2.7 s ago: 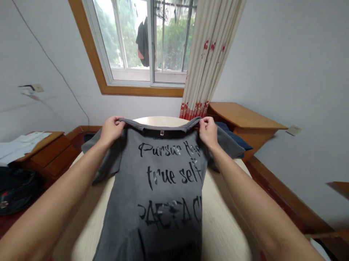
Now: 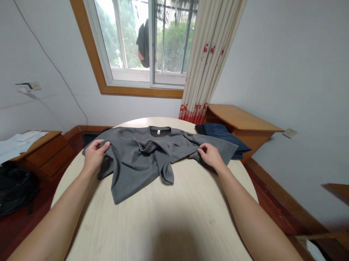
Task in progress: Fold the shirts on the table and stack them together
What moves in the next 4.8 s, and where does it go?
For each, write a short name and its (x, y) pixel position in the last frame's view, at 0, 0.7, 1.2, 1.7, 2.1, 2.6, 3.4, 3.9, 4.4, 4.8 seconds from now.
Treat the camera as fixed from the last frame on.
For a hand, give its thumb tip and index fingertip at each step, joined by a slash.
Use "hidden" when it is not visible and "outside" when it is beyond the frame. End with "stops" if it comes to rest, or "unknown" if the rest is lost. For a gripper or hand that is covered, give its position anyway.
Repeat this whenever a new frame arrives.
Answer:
gray T-shirt with black lettering: (153, 158) (152, 159) (152, 159) (163, 180) (164, 186) stops
left hand: (112, 142)/(107, 142) (134, 158)/(127, 144) (134, 156)/(133, 151) (109, 153)/(115, 149) (139, 166)/(140, 158) (130, 169)/(127, 153) (102, 152)/(91, 155) (84, 142)/(83, 143) (71, 140)/(55, 132) (143, 163)/(145, 155)
right hand: (199, 149)/(199, 150) (164, 166)/(163, 153) (173, 152)/(172, 155) (223, 138)/(210, 146) (190, 155)/(188, 151) (189, 157)/(191, 145) (192, 154)/(192, 148) (192, 155)/(192, 149) (192, 155)/(192, 149) (220, 144)/(226, 139)

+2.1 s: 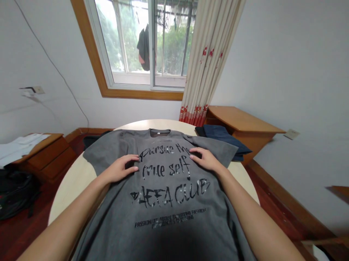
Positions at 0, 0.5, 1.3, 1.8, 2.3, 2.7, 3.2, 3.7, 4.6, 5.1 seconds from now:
left hand: (139, 168)/(140, 160) (130, 171)/(127, 155) (102, 154)/(91, 157) (85, 144)/(84, 145) (72, 142)/(57, 135) (143, 165)/(145, 157) (141, 191)/(142, 163) (146, 175)/(146, 162) (148, 189)/(151, 169) (143, 196)/(147, 165)
right hand: (190, 157)/(188, 153) (189, 159)/(191, 147) (192, 156)/(192, 150) (191, 156)/(192, 151) (192, 157)/(192, 151) (220, 146)/(225, 141) (226, 146)/(224, 140) unknown

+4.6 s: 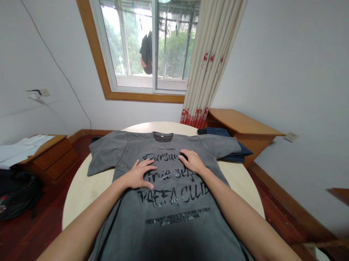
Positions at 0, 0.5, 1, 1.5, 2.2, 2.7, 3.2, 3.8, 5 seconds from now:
left hand: (155, 189)/(157, 169) (151, 196)/(153, 166) (154, 188)/(155, 165) (156, 180)/(149, 158) (160, 150)/(156, 144) (159, 145)/(154, 140) (157, 141)/(150, 136) (156, 138)/(151, 133) (153, 157)/(150, 150)
right hand: (180, 156)/(179, 152) (187, 160)/(184, 160) (176, 157)/(177, 151) (177, 149)/(180, 144) (181, 148)/(183, 143) (179, 143)/(177, 139) (178, 140)/(181, 136) (178, 137)/(181, 133) (187, 146)/(190, 143)

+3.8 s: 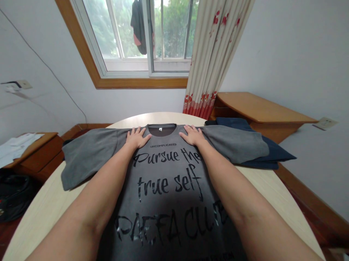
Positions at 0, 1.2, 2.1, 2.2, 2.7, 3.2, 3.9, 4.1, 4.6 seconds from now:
gray T-shirt with black lettering: (166, 203) (166, 202) (169, 207) (170, 207) (169, 204) (168, 201) (168, 201) (168, 198) (167, 190)
left hand: (151, 135)/(144, 128) (146, 165)/(142, 152) (123, 187)/(127, 168) (123, 187)/(128, 168) (155, 163)/(150, 151) (146, 146)/(140, 138) (148, 134)/(140, 128) (148, 132)/(140, 127) (148, 128)/(141, 123)
right hand: (179, 133)/(184, 127) (192, 146)/(196, 140) (203, 162)/(199, 156) (202, 163)/(199, 155) (174, 157)/(177, 147) (186, 141)/(190, 135) (184, 131)/(190, 126) unknown

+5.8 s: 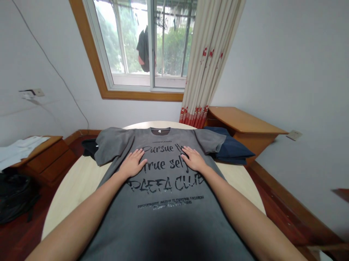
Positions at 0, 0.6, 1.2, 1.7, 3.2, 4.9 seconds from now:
left hand: (146, 160)/(145, 152) (138, 162)/(139, 155) (139, 160)/(139, 156) (115, 148)/(115, 146) (130, 157)/(130, 149) unknown
right hand: (182, 155)/(181, 149) (191, 158)/(188, 153) (165, 155)/(165, 150) (170, 155)/(170, 150) stops

